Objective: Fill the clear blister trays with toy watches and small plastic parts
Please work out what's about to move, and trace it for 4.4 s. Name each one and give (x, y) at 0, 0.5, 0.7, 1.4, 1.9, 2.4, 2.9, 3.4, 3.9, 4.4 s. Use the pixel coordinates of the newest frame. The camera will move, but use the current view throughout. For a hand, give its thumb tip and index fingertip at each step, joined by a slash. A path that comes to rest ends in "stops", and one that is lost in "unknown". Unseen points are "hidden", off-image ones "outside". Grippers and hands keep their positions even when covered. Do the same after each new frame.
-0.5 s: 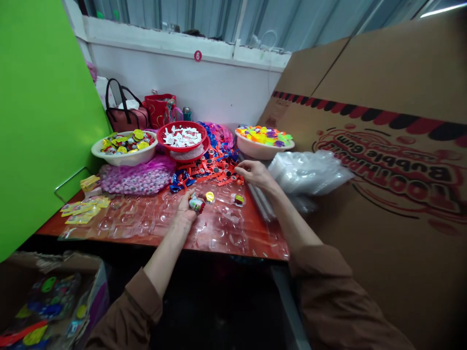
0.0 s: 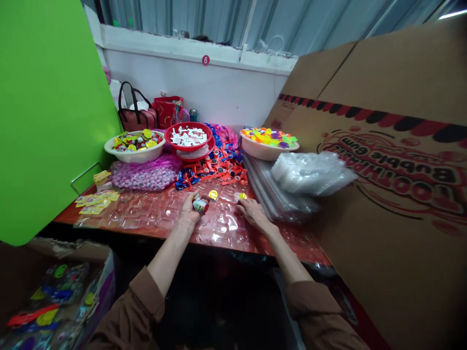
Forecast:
yellow-lidded candy cup: (200, 205) (202, 203) (203, 202) (239, 235) stops
yellow-lidded candy cup: hidden hidden hidden hidden (241, 213) (334, 236) (293, 248) (289, 248) (285, 248) (285, 248)
yellow-lidded candy cup: hidden hidden hidden hidden hidden hidden hidden (240, 228) (205, 222) (188, 219)
yellow-lidded candy cup: hidden hidden hidden hidden (235, 225) (231, 226) (235, 230) (234, 241) (199, 236) (160, 232)
right hand: (239, 205)/(237, 205) (207, 200)/(206, 195) (202, 208)/(203, 199) (240, 227)/(236, 223) (244, 209)/(241, 204) (336, 234)/(338, 231) (304, 245)/(304, 248) (263, 228)/(260, 225) (201, 216)/(200, 215) (180, 209)/(187, 211)

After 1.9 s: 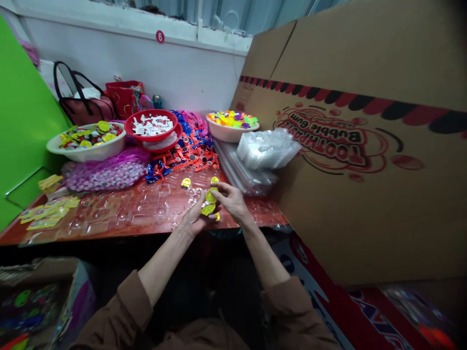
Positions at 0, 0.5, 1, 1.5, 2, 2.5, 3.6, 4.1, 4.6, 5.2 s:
yellow-lidded candy cup: (212, 195) (288, 200) (260, 217) (257, 218) stops
yellow-lidded candy cup: hidden hidden hidden (211, 210) (177, 210) (161, 211) stops
yellow-lidded candy cup: (208, 208) (205, 209) (208, 212) (208, 222) (176, 225) (135, 231) (125, 214) stops
yellow-lidded candy cup: hidden hidden hidden hidden hidden hidden hidden hidden (109, 134) (74, 210)
left hand: (207, 190)/(212, 196) (210, 203)/(211, 196) (215, 201)/(217, 197) (204, 191)/(219, 199) (172, 201)/(175, 202) (123, 201)/(134, 202) (91, 213)/(92, 207) (114, 220)/(119, 217) (104, 227)/(112, 222) (87, 238)/(92, 230)
right hand: (211, 190)/(210, 187) (288, 198)/(290, 195) (266, 213)/(267, 215) (229, 204)/(227, 203) (171, 206)/(170, 205) (151, 203)/(159, 203) (148, 136)/(151, 135) (132, 122)/(132, 122) (103, 133)/(107, 131) (75, 204)/(73, 206)

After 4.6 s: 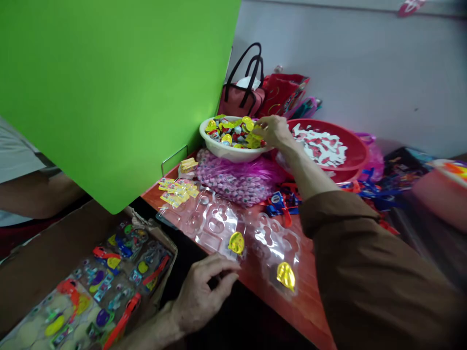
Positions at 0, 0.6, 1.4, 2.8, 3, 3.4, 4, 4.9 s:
yellow-lidded candy cup: (257, 130) (201, 209) hidden (191, 218) stops
orange toy watch: hidden hidden hidden (311, 195) (324, 203) (236, 286) (203, 224) (200, 204)
left hand: (235, 273)/(245, 272) (198, 248)/(204, 242) (195, 242)/(201, 231) (229, 249)/(227, 236) (261, 250)/(258, 249) (253, 271)/(246, 260) (195, 240)/(192, 234) (188, 224)/(189, 222)
right hand: (252, 127)/(254, 126) (203, 202)/(199, 203) unknown

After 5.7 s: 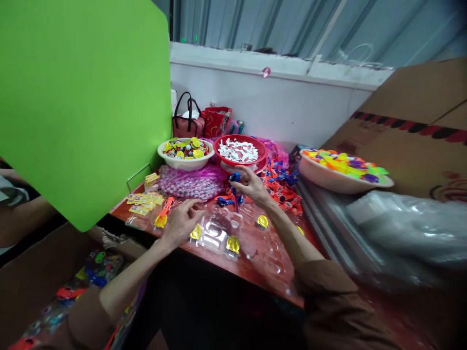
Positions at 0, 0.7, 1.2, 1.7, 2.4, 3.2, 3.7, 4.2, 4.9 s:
blue toy watch: (235, 181) (198, 217) stops
blue toy watch: hidden hidden (221, 201) (243, 189) (239, 228) stops
blue toy watch: hidden hidden hidden hidden (240, 200) (243, 207) (280, 220) (269, 214) (270, 210)
left hand: (205, 212)/(204, 205) (198, 229)/(195, 217) (206, 242)/(206, 235) (226, 208)/(227, 201) (244, 259)/(245, 249) (243, 228)/(248, 218) (274, 251)/(278, 249) (276, 242)/(272, 239) (274, 241)/(273, 229)
right hand: (231, 184)/(233, 176) (199, 209)/(202, 208) (221, 201)/(217, 198) (241, 182)/(241, 177) (235, 221)/(237, 220) (252, 207)/(245, 203) (281, 213)/(278, 212) (269, 203)/(273, 206) (273, 209)/(269, 203)

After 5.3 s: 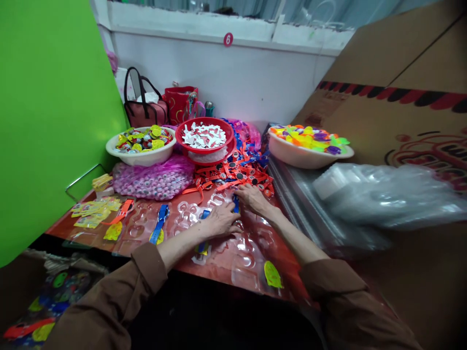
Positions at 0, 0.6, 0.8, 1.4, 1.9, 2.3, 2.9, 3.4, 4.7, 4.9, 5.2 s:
orange toy watch: (202, 189) (202, 186) (211, 185) (273, 251) (279, 267) stops
orange toy watch: hidden hidden hidden hidden (196, 191) (196, 182) (260, 222) outside (380, 314) stops
left hand: (241, 230)/(237, 221) (209, 202)/(209, 188) (217, 191)/(214, 179) (288, 279)/(272, 244) (233, 218)/(237, 210) (198, 186)/(198, 186) (260, 215)/(255, 216) (367, 342)/(375, 321) (352, 323)/(354, 301) (304, 281)/(305, 268) (242, 240)/(242, 234)
right hand: (236, 194)/(233, 197) (197, 172)/(198, 169) (207, 174)/(210, 171) (265, 231)/(265, 229) (258, 231)/(258, 229) (235, 203)/(234, 207) (274, 202)/(268, 199) outside (429, 298)/(408, 280) (310, 212)/(301, 211) (236, 178)/(230, 180)

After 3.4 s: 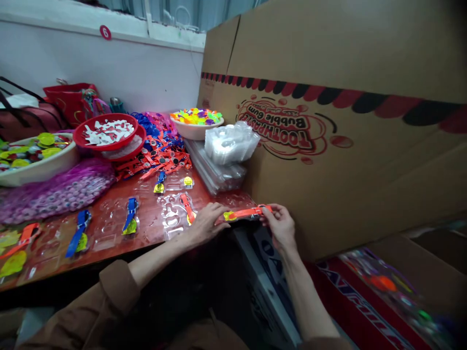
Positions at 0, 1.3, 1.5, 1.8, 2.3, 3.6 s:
orange toy watch: (249, 212) (233, 208) stops
orange toy watch: hidden hidden hidden (150, 172) (158, 153) (218, 166)
left hand: (228, 224)/(231, 212) (223, 219)/(225, 208) (196, 211)/(198, 204) (154, 206)/(157, 202) (129, 186)/(133, 183) (143, 198)/(146, 194)
right hand: (262, 207)/(267, 207) (234, 186)/(233, 183) (187, 167)/(186, 169) (155, 165)/(151, 168) (156, 154)/(154, 156) (217, 153)/(223, 149)

